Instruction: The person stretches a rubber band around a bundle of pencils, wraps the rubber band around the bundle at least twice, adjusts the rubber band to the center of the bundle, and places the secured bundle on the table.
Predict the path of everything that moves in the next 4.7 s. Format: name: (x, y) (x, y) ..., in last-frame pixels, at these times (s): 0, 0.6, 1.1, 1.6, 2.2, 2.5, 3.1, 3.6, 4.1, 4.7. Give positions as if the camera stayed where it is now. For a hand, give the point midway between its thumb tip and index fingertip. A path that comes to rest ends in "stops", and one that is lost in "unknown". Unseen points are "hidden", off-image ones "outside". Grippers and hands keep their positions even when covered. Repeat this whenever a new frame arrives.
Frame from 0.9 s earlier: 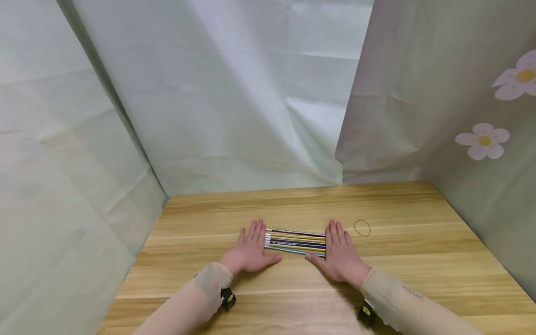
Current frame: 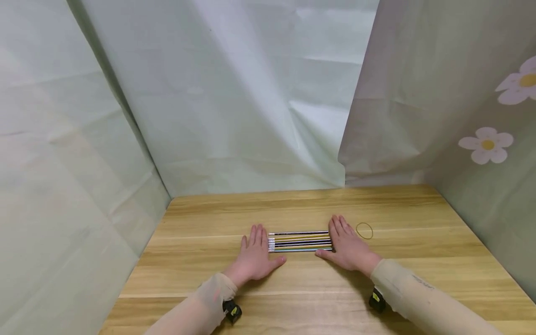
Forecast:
left hand: (266, 242) (286, 240) (288, 243) (287, 245) (287, 245) (286, 247) (286, 251) (285, 252) (285, 253) (286, 247)
right hand: (314, 236) (304, 239) (301, 244) (301, 244) (301, 245) (300, 247) (302, 250) (304, 252) (304, 251) (303, 246)

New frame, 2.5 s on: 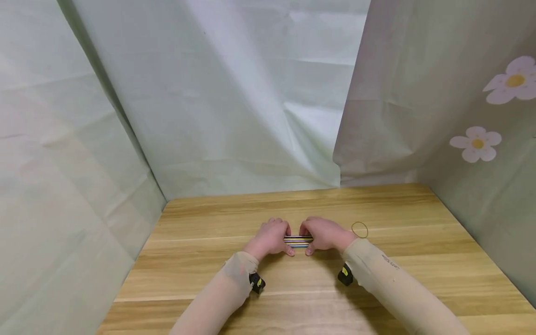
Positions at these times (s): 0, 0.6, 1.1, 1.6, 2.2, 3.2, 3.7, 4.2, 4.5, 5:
bundle of colored pencils: (297, 242) (297, 242) (298, 245) (297, 245) (297, 242) (294, 222) (291, 221) stops
left hand: (283, 247) (282, 251) (281, 253) (281, 253) (282, 247) (283, 228) (281, 227) (275, 225) stops
right hand: (296, 247) (298, 250) (300, 252) (300, 251) (299, 246) (296, 227) (300, 226) (310, 219) stops

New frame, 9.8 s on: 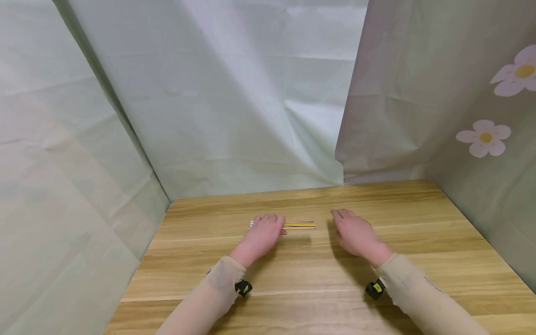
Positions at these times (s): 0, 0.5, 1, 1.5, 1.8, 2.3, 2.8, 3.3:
thin rubber band: (364, 227) (364, 227) (364, 227) (363, 228) (363, 228) (360, 228) (342, 216) (325, 218)
right hand: (328, 221) (345, 228) (359, 235) (359, 237) (359, 236) (356, 230) (337, 216) (320, 216)

